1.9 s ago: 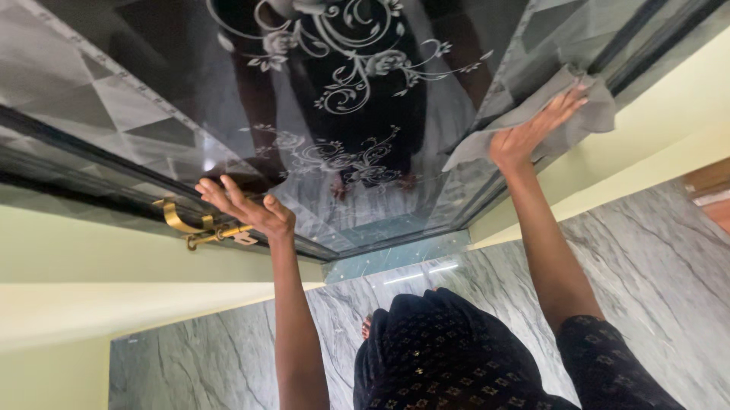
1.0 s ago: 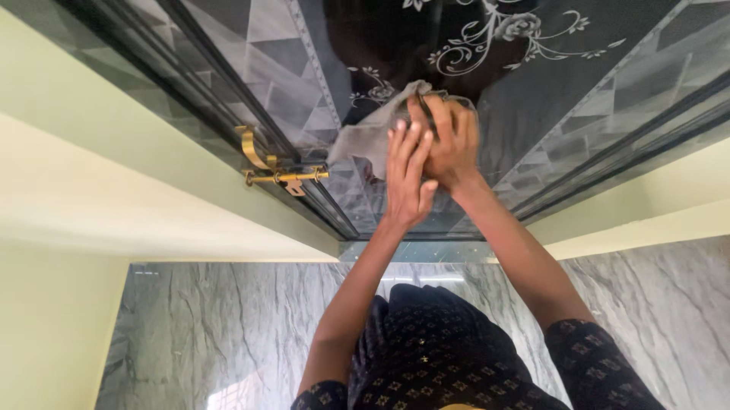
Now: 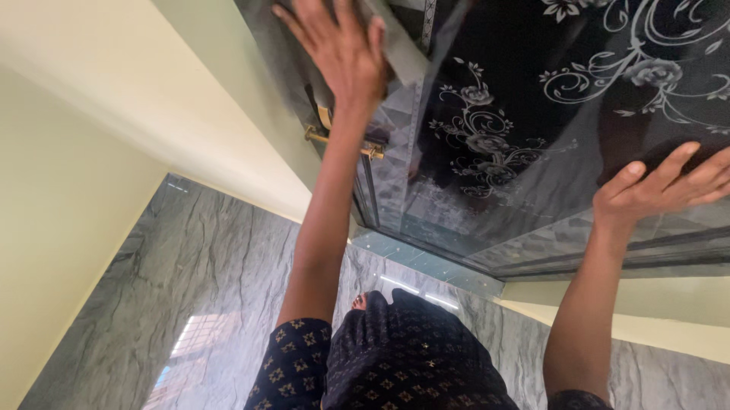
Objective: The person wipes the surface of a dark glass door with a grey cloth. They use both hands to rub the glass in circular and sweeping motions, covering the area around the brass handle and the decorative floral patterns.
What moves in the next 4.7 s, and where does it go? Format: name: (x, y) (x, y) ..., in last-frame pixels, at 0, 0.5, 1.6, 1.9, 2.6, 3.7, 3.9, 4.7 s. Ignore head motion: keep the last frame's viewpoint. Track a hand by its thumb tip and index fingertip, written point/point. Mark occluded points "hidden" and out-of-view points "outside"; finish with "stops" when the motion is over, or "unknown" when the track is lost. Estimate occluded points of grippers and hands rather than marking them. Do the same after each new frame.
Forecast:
grey cloth: (371, 40) (351, 77) (458, 119) (484, 131) (591, 143) outside (719, 187) (500, 136)
left hand: (379, 16)/outside (383, 60)/(330, 31) (505, 114)/(474, 89) (533, 135)/(503, 107) (659, 169)/(652, 126) outside (712, 224)/outside (537, 157)/(565, 143)
right hand: (642, 168)/(689, 145) (639, 159)/(683, 136) (601, 140)/(640, 112) (596, 154)/(621, 122) outside (717, 247)/outside (727, 247)/outside outside

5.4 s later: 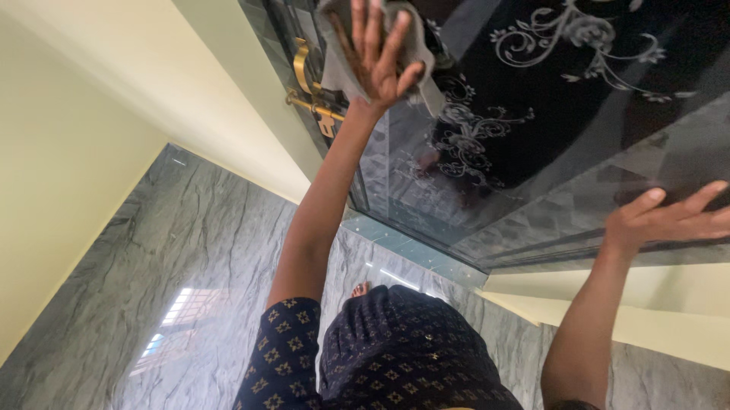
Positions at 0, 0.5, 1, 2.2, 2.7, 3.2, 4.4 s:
grey cloth: (376, 51) (287, 8) (316, 31) (476, 137) (440, 71) (444, 40) (686, 122)
left hand: (420, 63)/(404, 14) (327, 2)/outside (355, 24)/outside (516, 159)/(535, 137) (480, 94)/(481, 52) (506, 81)/(527, 35) (464, 53)/(455, 1)
right hand: (660, 193)/(715, 183) (687, 208)/(685, 210) (685, 221)/outside (679, 217)/outside (684, 209)/outside (659, 194)/(709, 193) (661, 106)/outside

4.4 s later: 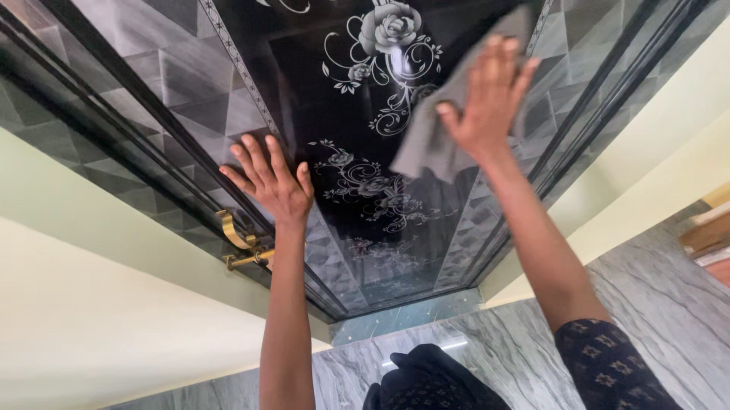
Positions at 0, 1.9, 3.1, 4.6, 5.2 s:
grey cloth: (465, 105) (609, 27) outside hidden hidden
left hand: (302, 160)/(268, 135) (308, 159)/(279, 137) (312, 161)/(281, 141) (226, 216)/(195, 201) (228, 227)/(189, 224)
right hand: (445, 105)/(482, 52) outside outside unknown

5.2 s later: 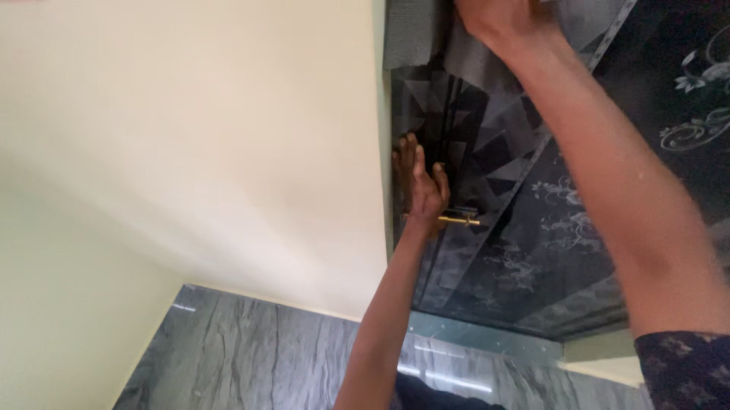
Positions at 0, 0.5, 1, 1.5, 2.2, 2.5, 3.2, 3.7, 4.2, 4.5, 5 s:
grey cloth: hidden (452, 125) (473, 172) (460, 180) (466, 214) (497, 221) (543, 217) (677, 245) outside (645, 275) (452, 212)
left hand: (436, 163)/(418, 145) (432, 196)/(417, 179) (415, 266)/(408, 239) (414, 263)/(414, 238) (426, 263)/(431, 242) (427, 264)/(434, 243) (496, 251)/(478, 225) (558, 253)/(535, 222) (547, 252)/(526, 225) (546, 258)/(523, 231) (411, 224)/(401, 208)

